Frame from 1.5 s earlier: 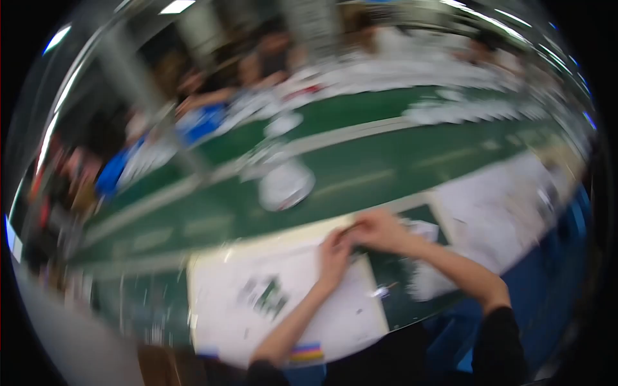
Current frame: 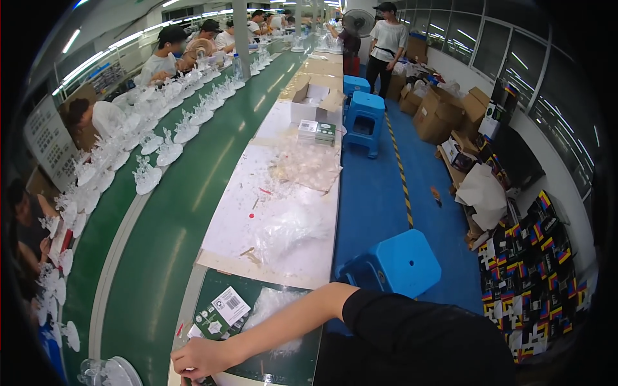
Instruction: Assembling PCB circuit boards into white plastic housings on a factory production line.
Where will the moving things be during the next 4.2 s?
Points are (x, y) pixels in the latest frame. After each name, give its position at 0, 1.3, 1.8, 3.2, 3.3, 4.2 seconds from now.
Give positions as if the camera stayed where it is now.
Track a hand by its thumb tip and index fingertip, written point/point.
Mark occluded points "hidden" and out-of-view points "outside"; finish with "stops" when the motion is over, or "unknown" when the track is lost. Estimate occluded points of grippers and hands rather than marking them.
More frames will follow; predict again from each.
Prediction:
green and white barcode hang tag: (203, 382) (204, 382) (207, 383) outside outside (228, 370)
right hand: (188, 375)/(187, 372) (191, 379)/(192, 376) (192, 385)/(193, 385) (191, 384)/outside (188, 383)/outside (193, 379)/(194, 374)

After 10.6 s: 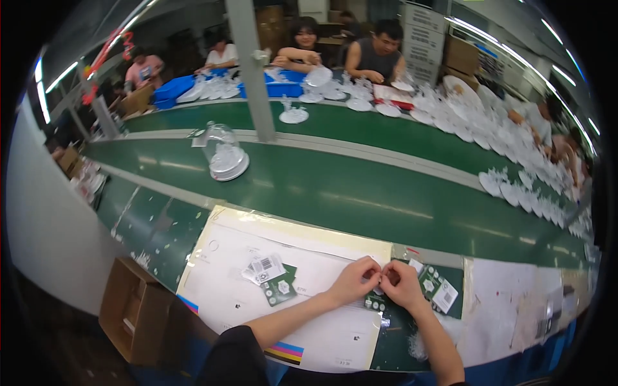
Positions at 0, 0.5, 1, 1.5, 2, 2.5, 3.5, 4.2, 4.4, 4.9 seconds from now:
green and white barcode hang tag: (377, 296) (376, 292) (382, 278) (365, 286) (362, 283) (363, 287) (381, 270) (372, 280) (376, 270) (376, 272)
left hand: (379, 276)/(377, 274) (382, 272)/(382, 264) (378, 270)/(382, 262) (377, 270)/(372, 278) (375, 263)/(371, 276) (374, 267)/(373, 273) (379, 292)/(379, 258) (371, 269)/(369, 264) (372, 262)/(369, 257) (369, 269)/(371, 263)
right hand: (380, 279)/(385, 276) (386, 270)/(390, 270) (401, 258)/(403, 259) (392, 263)/(393, 264) (388, 270)/(389, 271) (392, 263)/(393, 268) (407, 252)/(404, 259) (394, 259)/(393, 262) (393, 254)/(391, 250) (384, 270)/(385, 267)

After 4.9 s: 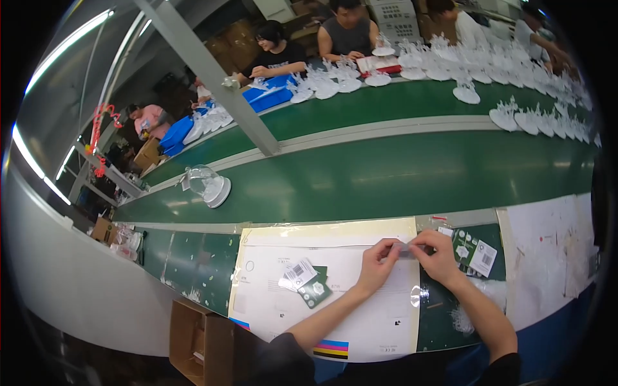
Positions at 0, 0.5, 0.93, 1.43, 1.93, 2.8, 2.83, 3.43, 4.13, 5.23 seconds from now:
green and white barcode hang tag: (405, 251) (406, 254) (409, 253) (406, 254) (405, 267) (410, 271) (411, 271) (384, 276) (383, 282) (389, 275)
left hand: (398, 249)/(399, 243) (402, 244)/(403, 241) (400, 238)/(400, 238) (393, 239)/(394, 238) (386, 234)/(389, 232) (404, 254)/(405, 236) (405, 255)/(406, 237) (396, 252)/(396, 257) (399, 261)/(394, 268) (406, 253)/(405, 258)
right hand: (411, 248)/(413, 244) (411, 246)/(414, 243) (414, 244)/(418, 247) (414, 244)/(418, 249) (406, 252)/(405, 249) (407, 247)/(407, 247) (408, 246)/(408, 245) (405, 250)/(404, 254) (404, 256)/(405, 261) (414, 242)/(415, 244)

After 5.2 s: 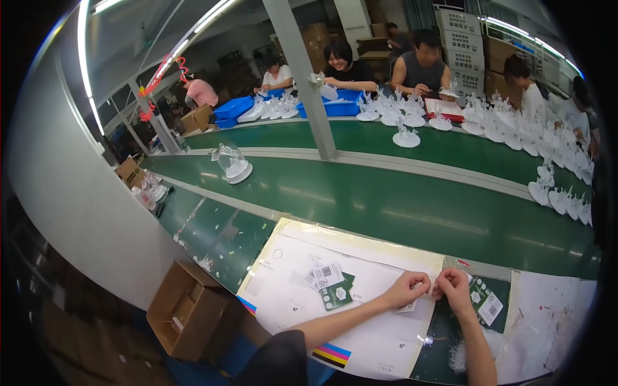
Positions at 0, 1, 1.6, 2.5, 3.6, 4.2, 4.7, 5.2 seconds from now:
left hand: (427, 287)/(424, 292) (414, 271)/(408, 283) (415, 272)/(409, 282) (417, 281)/(415, 287) (431, 284)/(431, 285) stops
right hand: (438, 279)/(438, 281) (423, 285)/(425, 287) (424, 282)/(427, 284) (426, 281)/(425, 281) (438, 283)/(437, 281) stops

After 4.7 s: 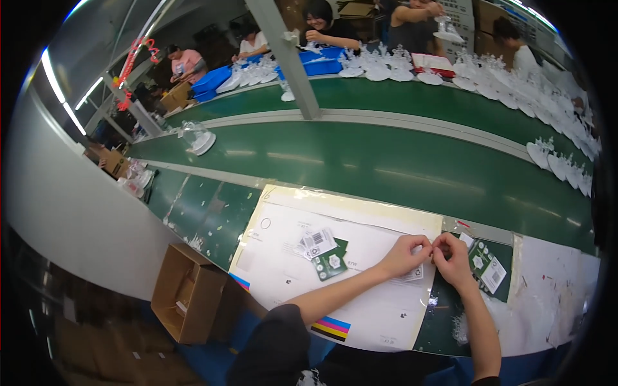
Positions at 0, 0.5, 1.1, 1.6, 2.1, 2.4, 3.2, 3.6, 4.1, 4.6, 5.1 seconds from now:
left hand: (430, 250)/(430, 252) (430, 249)/(428, 254) (427, 247)/(425, 255) (427, 245)/(425, 254) (429, 245)/(426, 254) (429, 244)/(427, 252) (424, 244)/(422, 250) (420, 242)/(419, 250) (422, 242)/(421, 250) (427, 248)/(427, 252) (431, 252)/(430, 252)

